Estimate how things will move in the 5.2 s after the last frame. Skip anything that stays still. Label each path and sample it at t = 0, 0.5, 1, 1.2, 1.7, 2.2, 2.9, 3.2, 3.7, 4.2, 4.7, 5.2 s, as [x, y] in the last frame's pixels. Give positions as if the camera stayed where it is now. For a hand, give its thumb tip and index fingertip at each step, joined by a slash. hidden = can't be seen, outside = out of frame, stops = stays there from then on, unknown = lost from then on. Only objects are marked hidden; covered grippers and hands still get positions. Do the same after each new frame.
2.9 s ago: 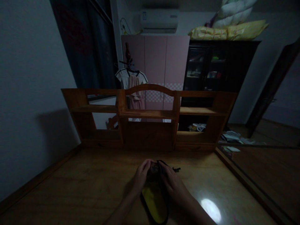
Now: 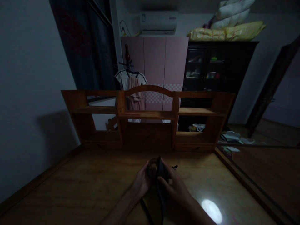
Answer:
small clear glass cup: [153, 170] [158, 166] [161, 168] [162, 167] [154, 164] [154, 163] [155, 163] [155, 163] [155, 164] [154, 164] [152, 164] [148, 166]
grey and yellow cleaning cloth: [157, 193] [156, 192] [162, 191] [164, 191] [161, 189] [161, 189] [161, 188] [161, 188] [161, 189] [160, 189] stops
left hand: [151, 161]/[156, 161] [154, 166]/[157, 163] [156, 175]/[158, 169] [157, 171]/[158, 167] [149, 163]/[152, 162] [152, 166]/[155, 161] [151, 164]/[154, 160] [152, 165]/[154, 160] [154, 167]/[156, 159] [154, 167]/[155, 159] [150, 164]/[151, 159] [147, 160]/[152, 160]
right hand: [162, 178]/[163, 160] [165, 171]/[164, 161] [172, 165]/[166, 159] [172, 163]/[165, 158] [163, 175]/[159, 163] [163, 174]/[160, 160] [164, 173]/[163, 158] [164, 173]/[164, 158] [163, 174]/[161, 159] [161, 177]/[159, 161] [158, 182]/[153, 167] [157, 186]/[149, 172]

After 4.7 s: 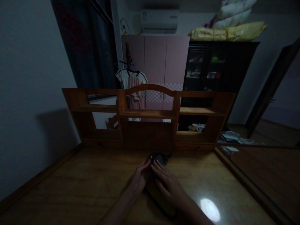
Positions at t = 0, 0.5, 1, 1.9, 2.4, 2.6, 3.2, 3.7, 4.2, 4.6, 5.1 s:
right hand: [159, 181]/[154, 166] [157, 184]/[150, 171] [160, 179]/[156, 165] [160, 180]/[158, 162] [158, 182]/[158, 161] [158, 182]/[158, 161] [157, 184]/[155, 163] unknown

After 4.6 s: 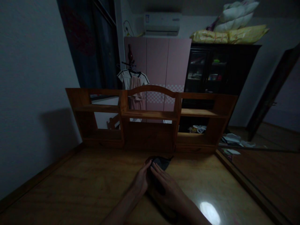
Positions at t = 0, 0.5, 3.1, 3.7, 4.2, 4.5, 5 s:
left hand: [151, 162]/[153, 160] [152, 163]/[153, 162] [149, 162]/[152, 162] [148, 160]/[151, 162] [147, 159]/[150, 162] stops
right hand: [158, 192]/[153, 169] [162, 192]/[153, 169] [165, 195]/[152, 172] [165, 191]/[151, 179] [167, 188]/[153, 177] [168, 186]/[158, 167] [167, 185]/[160, 165]

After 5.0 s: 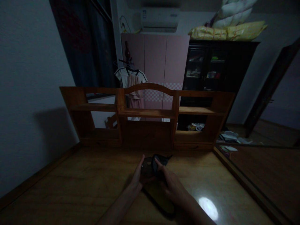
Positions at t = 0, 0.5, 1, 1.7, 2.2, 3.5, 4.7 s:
left hand: [144, 157]/[151, 162] [147, 158]/[153, 162] [146, 157]/[153, 163] [146, 160]/[152, 162] [149, 159]/[153, 162] [150, 160]/[154, 162] [151, 161]/[153, 162]

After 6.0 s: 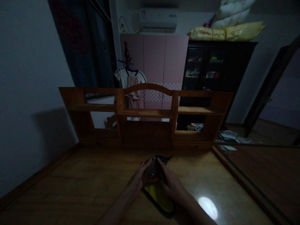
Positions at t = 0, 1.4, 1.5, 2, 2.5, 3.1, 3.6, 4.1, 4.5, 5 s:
small clear glass cup: [152, 169] [150, 167] [149, 167] [152, 168] [147, 166] [149, 166] [151, 168] [148, 165] [145, 163] [145, 163]
left hand: [150, 160]/[153, 161] [148, 159]/[152, 162] [147, 158]/[152, 162] [149, 159]/[152, 161] [143, 158]/[150, 160] [145, 158]/[151, 159] [150, 162]/[153, 159] unknown
right hand: [163, 181]/[161, 160] [165, 182]/[157, 162] [165, 182]/[157, 162] [166, 181]/[161, 159] [164, 185]/[153, 165] [165, 182]/[158, 161] [163, 184]/[157, 162] [162, 186]/[153, 165] [160, 189]/[148, 169] [165, 188]/[151, 166]

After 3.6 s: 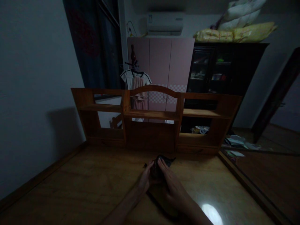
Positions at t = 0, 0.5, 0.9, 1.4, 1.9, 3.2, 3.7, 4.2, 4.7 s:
small clear glass cup: [155, 169] [152, 166] [149, 164] [149, 164] [152, 164] [155, 169] [154, 169] [152, 168] [151, 166]
grey and yellow cleaning cloth: [162, 190] [161, 188] [159, 187] [161, 186] [162, 187] hidden [162, 185] stops
right hand: [167, 186]/[161, 163] [166, 189]/[158, 166] [164, 191]/[153, 170] [169, 190]/[156, 167] [170, 185]/[161, 163] unknown

